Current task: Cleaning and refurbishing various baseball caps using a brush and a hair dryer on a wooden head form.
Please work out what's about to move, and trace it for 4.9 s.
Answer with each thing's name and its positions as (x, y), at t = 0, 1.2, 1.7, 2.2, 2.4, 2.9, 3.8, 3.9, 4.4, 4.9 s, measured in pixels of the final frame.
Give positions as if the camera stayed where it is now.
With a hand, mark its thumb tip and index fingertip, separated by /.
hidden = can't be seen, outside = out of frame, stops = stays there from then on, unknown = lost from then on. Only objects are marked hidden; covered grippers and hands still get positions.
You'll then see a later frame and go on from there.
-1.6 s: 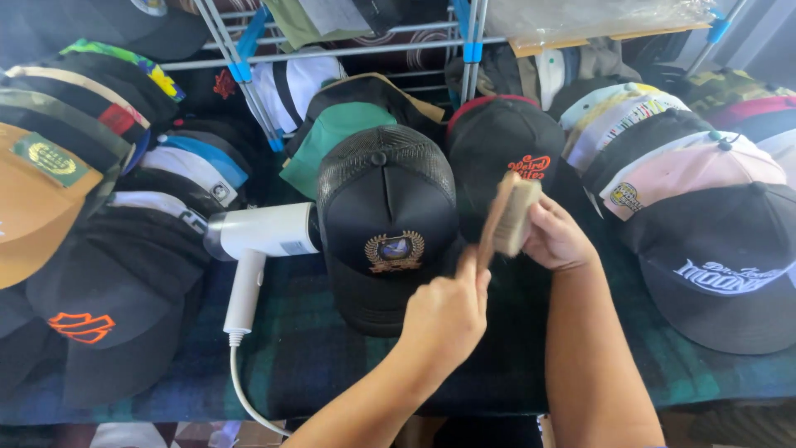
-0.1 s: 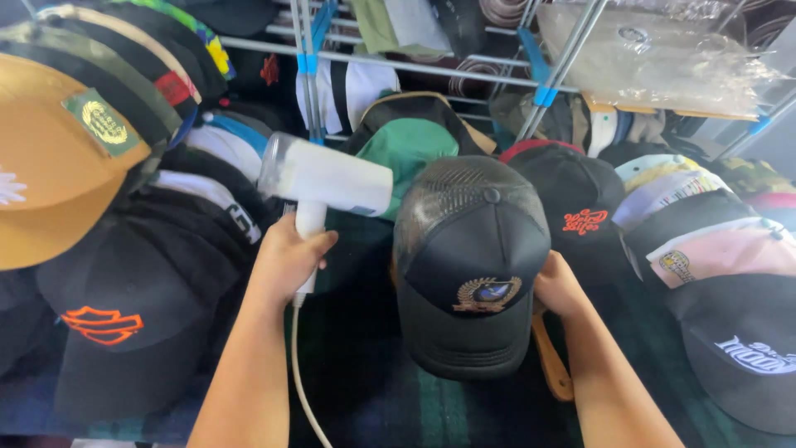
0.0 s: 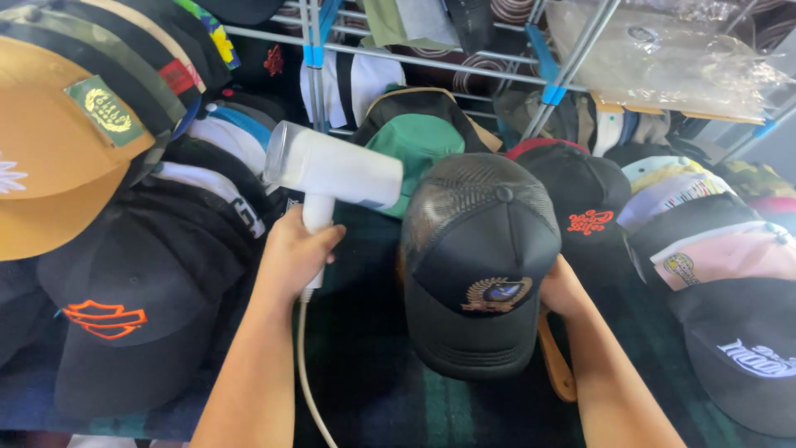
white handheld steamer dryer: (328, 179) (331, 160) (337, 160) (318, 176) (320, 232) (354, 245) (344, 205) (421, 195) (430, 57) (614, 130)
black mesh trucker cap with gold crest: (479, 264) (479, 259) (478, 257) (474, 262) (494, 266) (491, 268) (508, 274) (520, 285) (537, 287) (567, 304)
left hand: (341, 230)/(327, 223) (339, 204)/(344, 205) (340, 215)/(348, 195) (326, 250)/(327, 226) (337, 301)/(340, 299) (375, 354)/(365, 345) (396, 338)/(359, 312) (438, 301)/(422, 284) (443, 122)/(418, 107) (615, 204)/(574, 156)
right hand: (517, 260)/(509, 263) (532, 285)/(521, 282) (528, 223)/(515, 220) (546, 210)/(530, 202) (597, 216)/(567, 187) (578, 222)/(546, 184) (573, 223)/(535, 193) (575, 226)/(536, 196) (571, 222)/(531, 194) (587, 217)/(529, 195)

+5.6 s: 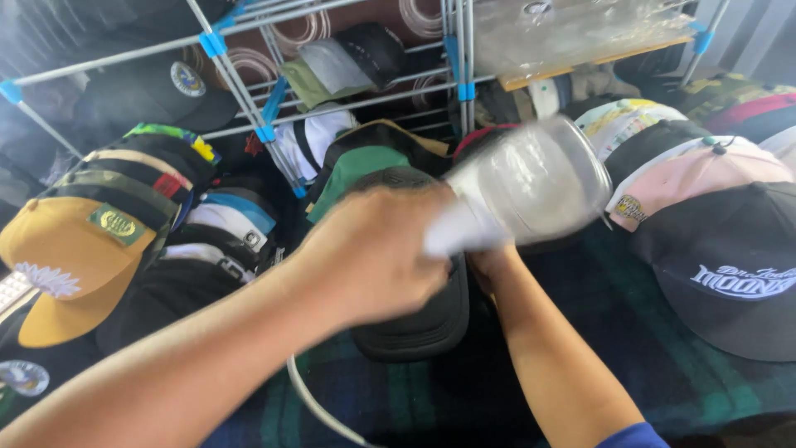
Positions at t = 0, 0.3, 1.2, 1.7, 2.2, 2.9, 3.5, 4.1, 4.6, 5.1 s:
white handheld steamer dryer: (520, 189) (521, 173) (463, 272) (512, 302) (533, 272) (523, 298) (525, 301) (518, 294) (546, 283) (523, 289)
black mesh trucker cap with gold crest: (413, 299) (411, 297) (373, 234) (388, 271) (391, 271) (387, 261) (413, 240) (413, 237) (410, 238) (391, 249)
wooden head form: hidden hidden hidden hidden hidden (349, 299) (344, 273) (379, 287) (376, 287) (367, 300)
left hand: (434, 263)/(453, 219) (450, 254)/(459, 192) (414, 325)/(401, 268) (412, 194)/(423, 176) (408, 195)/(426, 182) (399, 193)/(413, 176) (390, 174)/(386, 166) (401, 175)/(392, 170) (404, 175)/(401, 164) (400, 177)/(409, 178)
right hand: (501, 184)/(460, 183) (501, 195)/(460, 194) (506, 272)/(496, 262) (491, 320)/(494, 304) (503, 305)/(506, 318) (495, 327)/(503, 337) (494, 334)/(498, 336) (489, 330)/(491, 328) (518, 318)/(523, 303) (499, 309)/(505, 323)

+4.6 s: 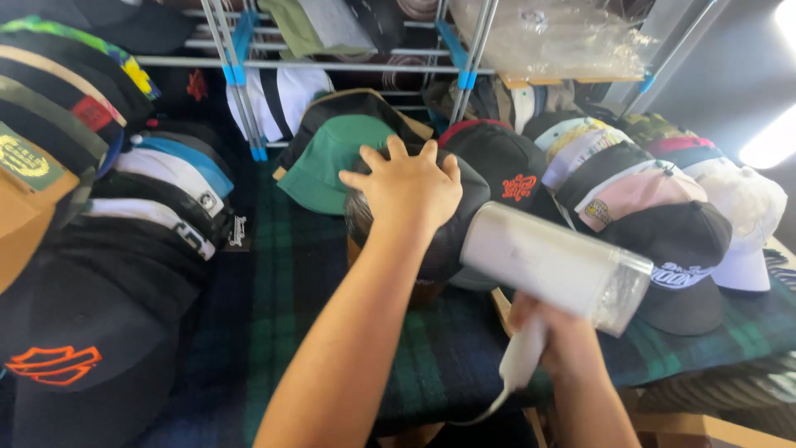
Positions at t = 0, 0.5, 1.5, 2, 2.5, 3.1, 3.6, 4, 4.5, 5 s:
white handheld steamer dryer: (550, 276) (544, 282) (551, 274) (544, 283) (550, 271) (558, 189) (577, 198) (577, 211) (519, 190) (371, 127)
black mesh trucker cap with gold crest: (443, 224) (423, 233) (414, 251) (383, 240) (420, 226) (416, 224) (419, 226) (398, 235) (396, 248) (411, 255)
wooden head form: (392, 274) (383, 288) (415, 291) (430, 292) (418, 286) (401, 285) (415, 285) (423, 299) hidden hidden
left hand: (447, 156)/(427, 143) (446, 157)/(436, 160) (451, 171)/(416, 152) (456, 164)/(415, 145) (449, 149)/(416, 145) (449, 177)/(446, 158) (435, 151)/(398, 161) (400, 202)/(384, 154) (386, 250)/(349, 188) (403, 260)/(353, 195)
right hand: (523, 309)/(524, 294) (519, 300)/(523, 313) (524, 305)/(525, 322) (516, 302)/(518, 317) (521, 288)/(522, 295) (543, 216)/(538, 216) (540, 230)/(549, 239) (561, 248)/(549, 247) (529, 235)/(532, 224) (406, 162)/(418, 152)

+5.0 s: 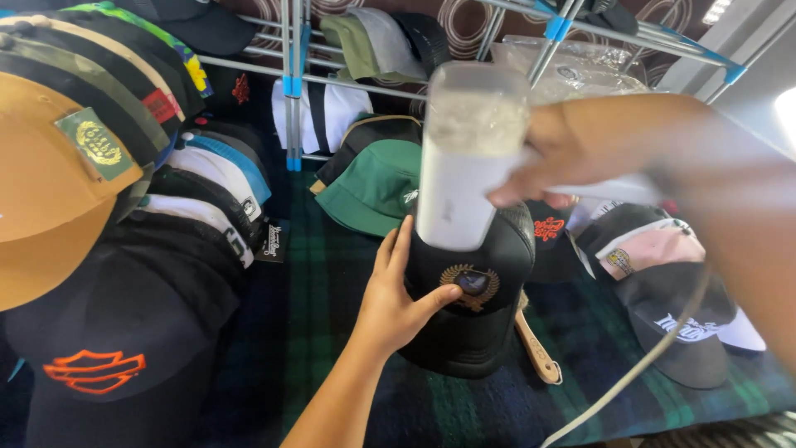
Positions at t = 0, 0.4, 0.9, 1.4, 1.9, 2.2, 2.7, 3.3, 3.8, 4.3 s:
white handheld steamer dryer: (475, 162) (536, 131) (633, 264) (593, 314) (591, 293) (582, 360) (545, 379) (615, 319) stops
black mesh trucker cap with gold crest: (468, 284) (467, 271) (470, 268) (469, 265) (468, 267) (466, 264) (467, 261) (460, 266) (465, 272) (466, 271)
left hand: (456, 288)/(405, 218) (456, 289)/(405, 219) (455, 308)/(395, 254) (462, 326)/(471, 323) (462, 329)/(477, 327) (460, 330)/(485, 329) (387, 323)/(455, 321) (411, 322)/(406, 314) (417, 207)/(425, 183) (428, 217)/(435, 189)
right hand: (490, 196)/(493, 186) (531, 132)/(566, 168) (623, 297)/(629, 325) (592, 329)/(586, 345) (589, 302)/(586, 324) (569, 391)/(571, 417) (552, 416)/(550, 402) (624, 318)/(601, 341) (548, 231)/(524, 210) (524, 210)/(497, 199)

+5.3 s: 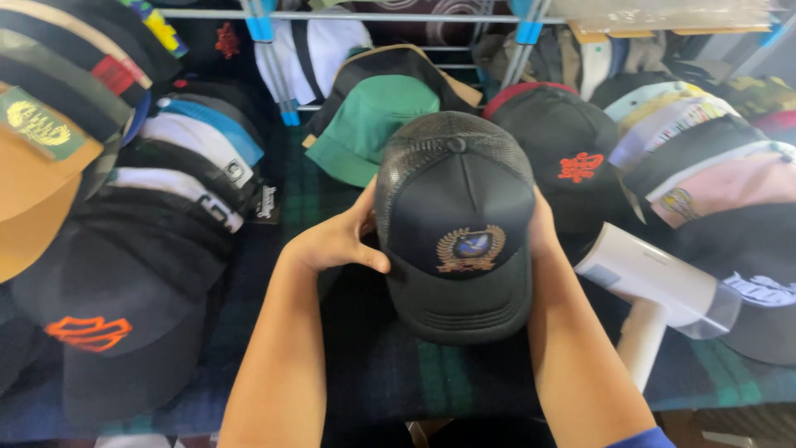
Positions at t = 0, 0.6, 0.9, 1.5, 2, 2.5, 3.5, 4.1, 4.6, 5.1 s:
black mesh trucker cap with gold crest: (455, 227) (443, 221) (437, 221) (436, 214) (448, 196) (440, 207) (435, 229) stops
left hand: (397, 280)/(388, 166) (393, 257)/(379, 159) (366, 230)/(365, 168) (369, 232)/(351, 157) (380, 233)/(354, 152) (370, 172)/(366, 128) (348, 171)/(365, 148) (348, 187)/(359, 154) (348, 172)/(363, 144) (342, 180)/(365, 151)
right hand: (498, 202)/(496, 181) (496, 199)/(488, 187) (503, 181)/(495, 163) (515, 195)/(509, 158) (530, 186)/(550, 130) (517, 171)/(495, 160) (515, 166)/(491, 169) (520, 166)/(488, 150) (524, 157)/(487, 144) (518, 169)/(485, 150)

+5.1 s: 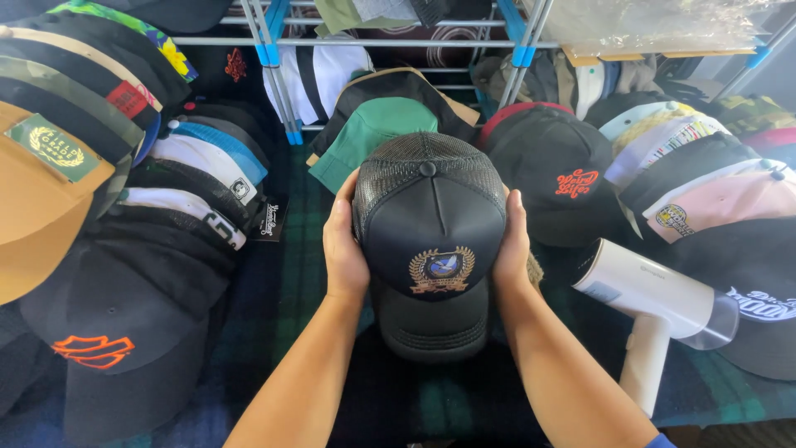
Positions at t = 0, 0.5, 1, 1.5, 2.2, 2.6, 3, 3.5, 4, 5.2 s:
left hand: (340, 199)/(364, 171) (346, 199)/(364, 171) (340, 205)/(362, 176) (351, 188)/(367, 153) (344, 200)/(361, 161) stops
right hand: (513, 186)/(481, 168) (513, 189)/(484, 175) (511, 190)/(485, 171) (525, 170)/(487, 148) (508, 179)/(484, 172) (508, 192)/(489, 183) (502, 192)/(478, 182) stops

